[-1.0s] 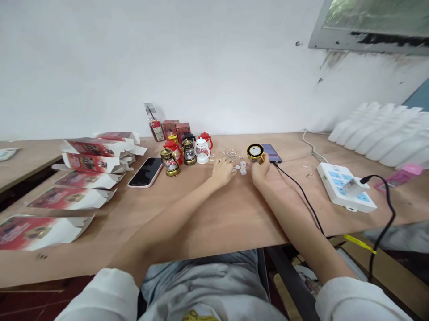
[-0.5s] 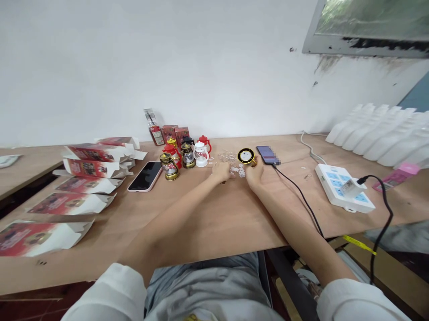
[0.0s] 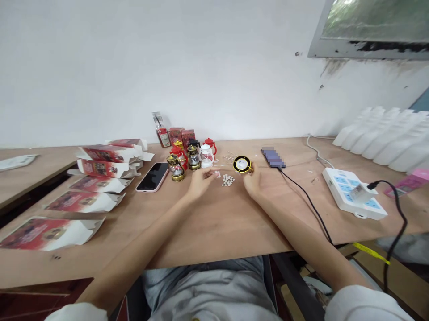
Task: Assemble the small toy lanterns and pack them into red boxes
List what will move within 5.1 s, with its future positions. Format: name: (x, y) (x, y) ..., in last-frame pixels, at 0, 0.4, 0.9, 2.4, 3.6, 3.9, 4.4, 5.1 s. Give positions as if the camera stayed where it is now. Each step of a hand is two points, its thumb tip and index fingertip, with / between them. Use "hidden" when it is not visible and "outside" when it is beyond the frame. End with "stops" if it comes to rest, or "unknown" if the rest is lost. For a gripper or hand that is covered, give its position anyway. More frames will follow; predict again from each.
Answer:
gold toy lantern: (243, 165) (224, 180) (222, 182) (258, 158) (228, 172) (210, 192) (205, 198) (212, 186)
small white battery cover: (217, 174) (197, 176) (218, 183) (256, 156) hidden hidden hidden hidden
left hand: (220, 174)/(220, 170) (200, 172)/(201, 173) (211, 191)/(218, 190) (247, 196)/(249, 184) (189, 141)/(184, 138) (211, 151)/(204, 154) (211, 164)/(208, 170) (205, 146)/(205, 148)
right hand: (239, 172)/(243, 163) (225, 186)/(222, 174) (224, 187)/(220, 176) (254, 168)/(259, 158) (230, 167)/(237, 161) (208, 190)/(210, 176) (200, 212)/(203, 191) (209, 188)/(210, 180)

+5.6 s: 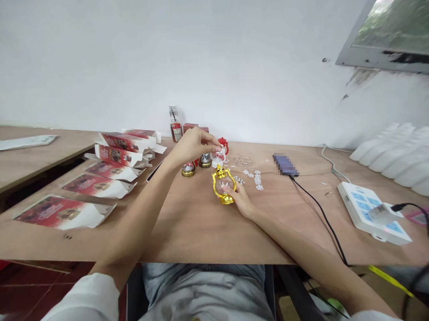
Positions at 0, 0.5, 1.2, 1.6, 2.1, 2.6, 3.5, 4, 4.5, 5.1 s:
left hand: (220, 150)/(221, 149) (218, 143)/(214, 144) (214, 151)/(219, 146) (216, 157)/(221, 157) (215, 159)/(221, 160) (210, 162)/(218, 162) (211, 165)/(216, 166) (214, 164)/(221, 164) (217, 163)/(226, 158) (217, 180)/(227, 171)
right hand: (222, 186)/(220, 181) (222, 187)/(220, 181) (221, 188)/(220, 181) (221, 188)/(221, 181) (221, 189)/(222, 182) (220, 191)/(221, 181) (224, 188)/(219, 182) (227, 186)/(222, 183) (217, 194)/(221, 179) (214, 200)/(220, 184)

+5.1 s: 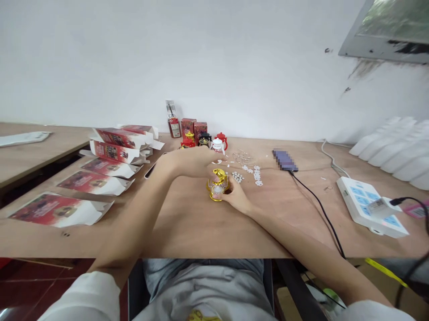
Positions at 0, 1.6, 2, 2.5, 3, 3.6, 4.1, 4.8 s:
gold toy lantern: (218, 185) (224, 180) stops
red cardboard box: (118, 137) hidden (152, 133) (200, 186) (198, 193) (196, 190) (196, 191) (194, 194)
right hand: (212, 197)/(218, 180) (224, 184)/(235, 168) (214, 203)/(214, 193) (208, 213)/(209, 196) (222, 203)/(211, 205) (216, 199)/(211, 184) (220, 195)/(216, 184) (221, 196)/(214, 194)

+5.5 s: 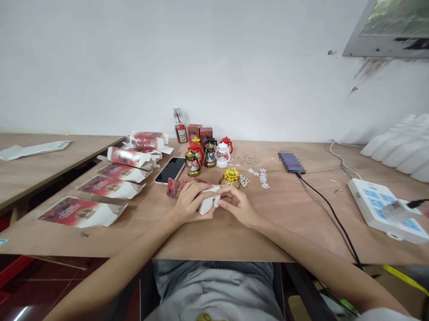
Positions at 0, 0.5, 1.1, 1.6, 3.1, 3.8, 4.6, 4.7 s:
gold toy lantern: (231, 180) (231, 180) (231, 180) (231, 180) (213, 155) (220, 160) (216, 168) (215, 168)
red cardboard box: (200, 196) (201, 197) (203, 196) (250, 189) (213, 192) stops
left hand: (213, 204)/(217, 194) (216, 207)/(214, 196) (218, 231)/(217, 236) (216, 214)/(212, 189) (223, 162)/(211, 141) (230, 174)/(225, 147) (224, 179)/(218, 159) (223, 178)/(217, 159)
right hand: (219, 203)/(217, 195) (219, 203)/(222, 196) (233, 207)/(211, 184) (258, 186)/(268, 163) (215, 195)/(207, 182) (216, 196)/(210, 184) stops

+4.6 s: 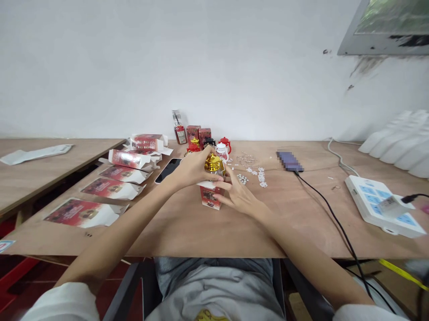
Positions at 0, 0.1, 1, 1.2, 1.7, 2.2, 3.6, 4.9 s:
gold toy lantern: (214, 168) (213, 168) (212, 179) hidden hidden hidden hidden hidden
left hand: (222, 178)/(215, 159) (221, 177)/(215, 159) (210, 185)/(218, 163) (211, 175)/(215, 171) (212, 172)/(214, 157) (220, 177)/(222, 178) (220, 188)/(226, 179) (220, 201)/(221, 188)
right hand: (215, 195)/(210, 184) (215, 194)/(211, 185) (215, 196)/(213, 184) (216, 196)/(215, 182) (217, 195)/(215, 180) (215, 196)/(223, 178) (216, 196)/(221, 174) unknown

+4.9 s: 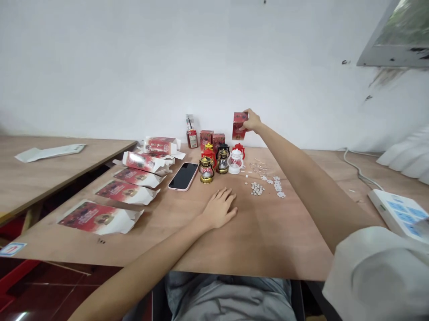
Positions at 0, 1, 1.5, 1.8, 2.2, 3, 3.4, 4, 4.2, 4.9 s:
bronze toy lantern: (206, 169) (206, 169) (206, 169) (206, 169) (206, 169) (208, 166) (244, 180) (268, 178) (267, 179) (257, 185)
left hand: (236, 209)/(236, 196) (237, 210)/(236, 198) (237, 210)/(237, 198) (237, 210)/(237, 198) (237, 210)/(236, 198) (214, 179)/(201, 169) (242, 192)/(235, 172) (252, 192)/(250, 192) (251, 194)/(248, 193) (257, 183)/(257, 184)

